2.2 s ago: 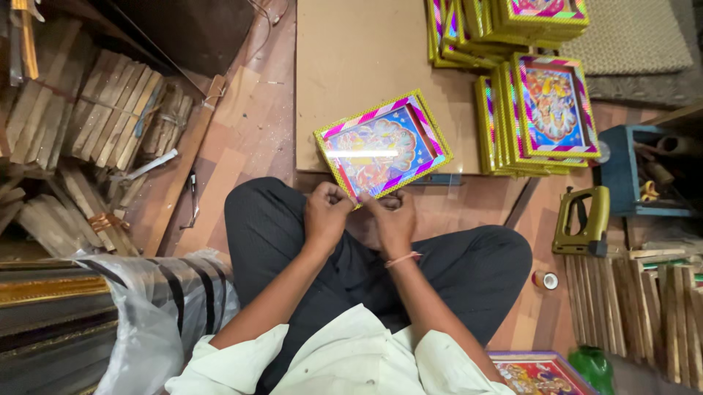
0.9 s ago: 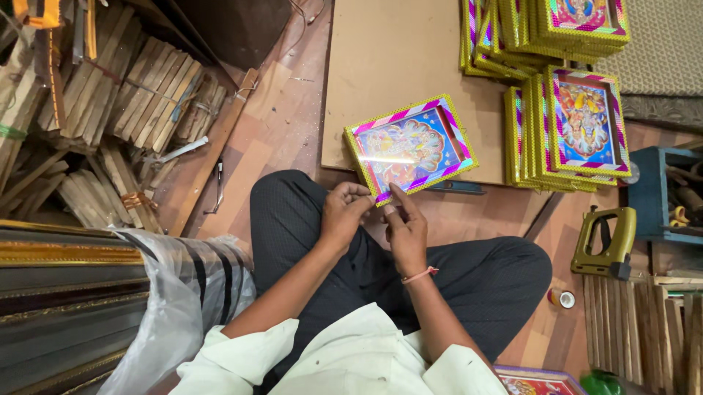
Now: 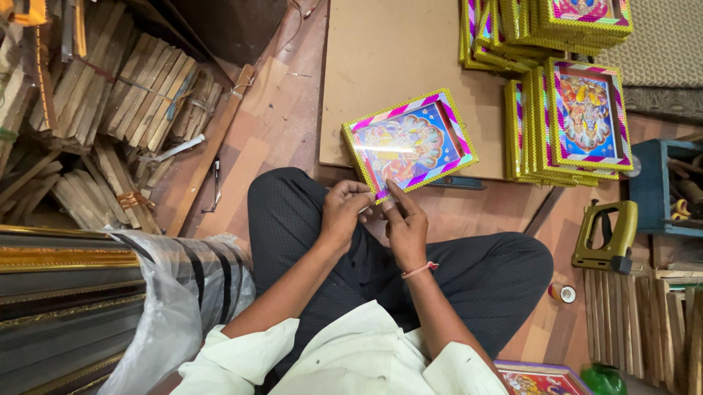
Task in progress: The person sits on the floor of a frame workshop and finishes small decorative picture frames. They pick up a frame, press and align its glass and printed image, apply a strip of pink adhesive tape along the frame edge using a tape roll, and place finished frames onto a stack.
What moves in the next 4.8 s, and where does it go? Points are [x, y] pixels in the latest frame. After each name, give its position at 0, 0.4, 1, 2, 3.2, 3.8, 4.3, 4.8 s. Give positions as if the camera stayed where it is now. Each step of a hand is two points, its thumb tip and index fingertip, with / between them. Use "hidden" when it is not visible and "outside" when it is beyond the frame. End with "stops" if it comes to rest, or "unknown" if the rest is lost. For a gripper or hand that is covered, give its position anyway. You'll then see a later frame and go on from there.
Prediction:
yellow picture frame with pink striped trim: [410, 146] [411, 145] [411, 152] [399, 142] stops
small roll of shiny pink tape: hidden [348, 191] hidden [386, 224] [362, 198] stops
thin shiny cutting strip: [388, 206] hidden hidden [479, 180] hidden hidden hidden hidden
left hand: [369, 194]/[368, 190] [348, 169]/[352, 169] [361, 146]/[345, 133] [401, 235]/[388, 184] [380, 197]/[364, 203] [380, 197]/[364, 204] [380, 196]/[365, 197] [380, 195]/[367, 192]
right hand: [385, 205]/[388, 183] [427, 199]/[440, 180] [406, 200]/[412, 193] [418, 220]/[407, 214] [450, 181]/[451, 181] [449, 179]/[451, 180] [444, 175]/[450, 169] [448, 173]/[451, 170]

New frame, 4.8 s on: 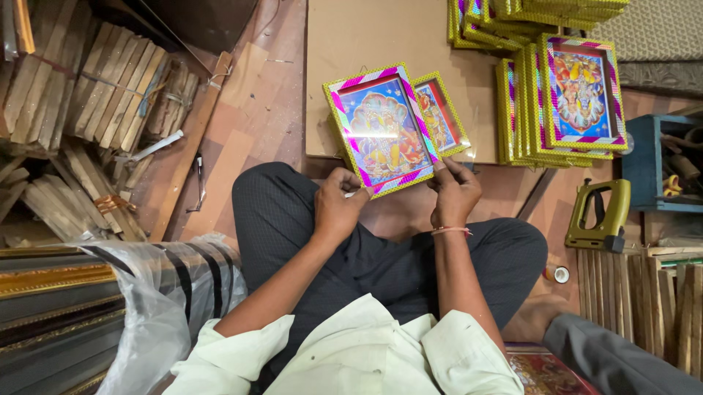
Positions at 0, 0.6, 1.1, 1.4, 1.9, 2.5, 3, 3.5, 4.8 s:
yellow picture frame with pink striped trim: [383, 131] [386, 131] [387, 132] [386, 132] [385, 132] [384, 132] [385, 132] [385, 132] [603, 115]
thin shiny cutting strip: hidden hidden [466, 174] [476, 171] [387, 206] [377, 204] [378, 205] hidden hidden
left hand: [370, 188]/[357, 185] [371, 190]/[355, 181] [375, 187]/[355, 172] [369, 188]/[357, 175] [364, 189]/[356, 171] [362, 189]/[356, 171] [361, 189]/[357, 172] [351, 181]/[354, 182] [359, 176]/[365, 182]
right hand: [440, 161]/[443, 158] [387, 185]/[403, 177] [476, 155]/[484, 162] [473, 158]/[476, 156] [387, 211]/[392, 182] [378, 210]/[382, 181] [377, 210]/[380, 182] [428, 199]/[442, 174] [632, 170]/[627, 158]

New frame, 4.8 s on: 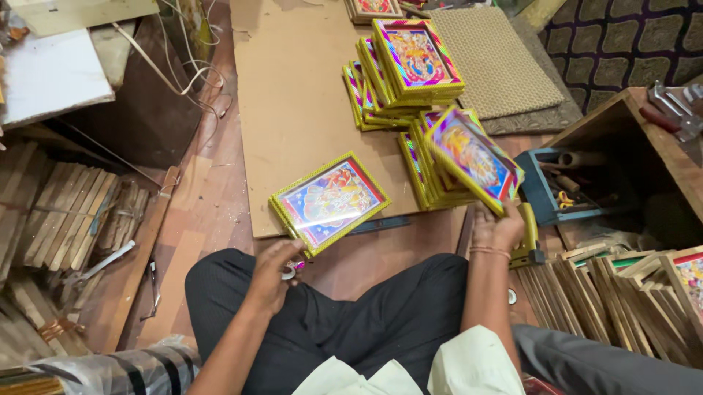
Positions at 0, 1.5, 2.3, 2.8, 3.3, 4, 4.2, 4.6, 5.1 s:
yellow picture frame with pink striped trim: [473, 159] [461, 147] stops
small roll of shiny pink tape: [291, 269] [312, 265] [295, 251] [295, 251] [295, 247] [298, 247] [299, 249] [300, 243] [295, 245]
left hand: [296, 243]/[303, 248] [330, 263]/[321, 267] [313, 246]/[299, 258] [312, 247]/[300, 256] [311, 243]/[302, 243] [310, 245]/[303, 244] [309, 245]/[303, 244] [312, 244]/[301, 241] [306, 244]/[299, 242]
right hand: [508, 194]/[503, 185] [341, 249]/[340, 248] [384, 199]/[385, 198] [383, 198]/[398, 190] [379, 197]/[384, 193] [373, 199]/[394, 193] [318, 239]/[363, 221] [392, 210]/[407, 213] [372, 235]/[376, 218]

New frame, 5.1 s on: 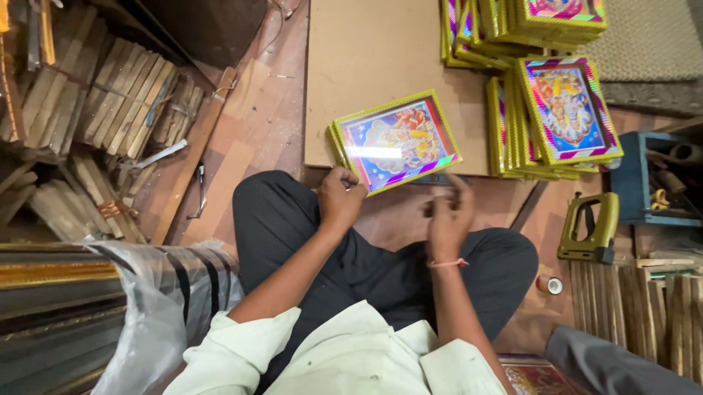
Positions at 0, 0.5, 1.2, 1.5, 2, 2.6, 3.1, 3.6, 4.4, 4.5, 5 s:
yellow picture frame with blue deity print: [398, 143] [397, 143] [398, 144] [398, 143] [389, 147] [401, 161] [386, 147] stops
small roll of shiny pink tape: [349, 183] [344, 175] [337, 164] [340, 187] [344, 222] [339, 227] [403, 233] [395, 232] [353, 210] stops
thin shiny cutting strip: hidden [378, 200] hidden hidden hidden hidden [463, 181] [463, 181] hidden hidden hidden
left hand: [361, 184]/[354, 181] [358, 187]/[356, 181] [337, 141]/[335, 143] [354, 125]/[334, 112] [358, 203]/[348, 194] [364, 215]/[355, 191] [411, 248]/[401, 197] [406, 246]/[400, 195] [373, 206]/[360, 213] [373, 205]/[360, 213] [373, 205]/[362, 200]
right hand: [437, 192]/[447, 175] [374, 203]/[377, 179] [458, 177]/[471, 164] [458, 173]/[478, 168] [432, 180]/[442, 165] [479, 187]/[486, 182] [432, 241]/[420, 228] [415, 231]/[406, 225] [439, 182]/[440, 182] stops

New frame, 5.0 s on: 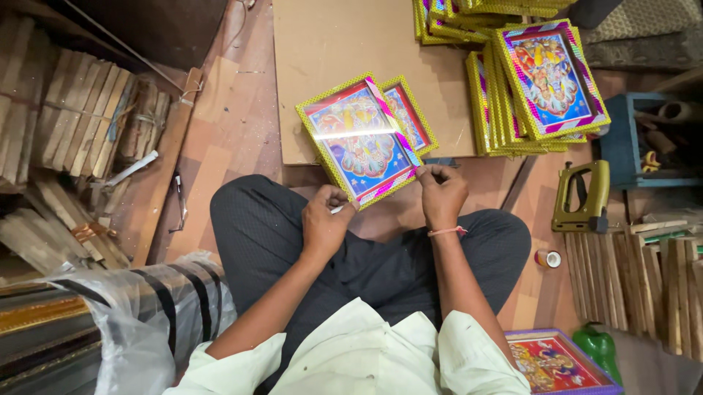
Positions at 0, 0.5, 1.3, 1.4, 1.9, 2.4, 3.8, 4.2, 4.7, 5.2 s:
yellow picture frame with blue deity print: [360, 140] [359, 141] [360, 141] [360, 142] [360, 141] [360, 140] [363, 142] [367, 150] [374, 157] [365, 137]
thin shiny cutting strip: hidden hidden hidden hidden hidden hidden [397, 197] [411, 206] [425, 222] [404, 203]
left hand: [356, 201]/[344, 198] [356, 202]/[345, 198] [358, 202]/[349, 203] [358, 202]/[349, 203] [357, 202]/[339, 191] [359, 198]/[341, 187] [356, 194]/[337, 182] [364, 198]/[342, 182] [377, 205]/[359, 194] [364, 188]/[344, 175]
right hand: [423, 169]/[423, 169] [420, 168]/[423, 169] [421, 165]/[422, 160] [421, 164]/[422, 159] [422, 162]/[426, 159] [368, 196]/[390, 173] [397, 209]/[398, 194] [408, 229]/[411, 212] [417, 255]/[424, 231] [401, 232]/[412, 204]

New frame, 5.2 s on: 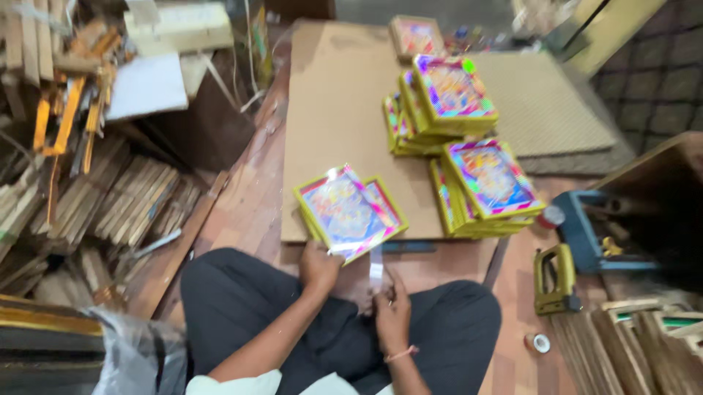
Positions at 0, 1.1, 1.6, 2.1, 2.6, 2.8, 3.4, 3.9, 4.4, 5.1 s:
small roll of shiny pink tape: hidden [322, 262] [320, 265] [318, 268] [315, 271] [324, 282] [331, 276] [341, 278] [340, 286] [315, 261]
thin shiny cutting strip: [376, 267] hidden hidden [416, 247] [416, 247] [416, 247] [416, 247] [416, 247] [416, 247] hidden
left hand: [343, 255]/[327, 244] [323, 245]/[325, 245] [299, 184]/[288, 184] [309, 182]/[294, 183] [314, 248]/[310, 249] [326, 258]/[318, 258] [332, 270]/[319, 247] [351, 285]/[332, 246] [354, 294]/[336, 252] [332, 256]/[319, 263]
right hand: [373, 292]/[383, 268] [354, 263]/[356, 246] [421, 221]/[431, 210] [349, 250]/[351, 251] [396, 231]/[397, 224] [400, 220]/[400, 214] [412, 227]/[417, 223] [377, 277]/[369, 271] [359, 280]/[352, 274] [387, 237]/[387, 236]

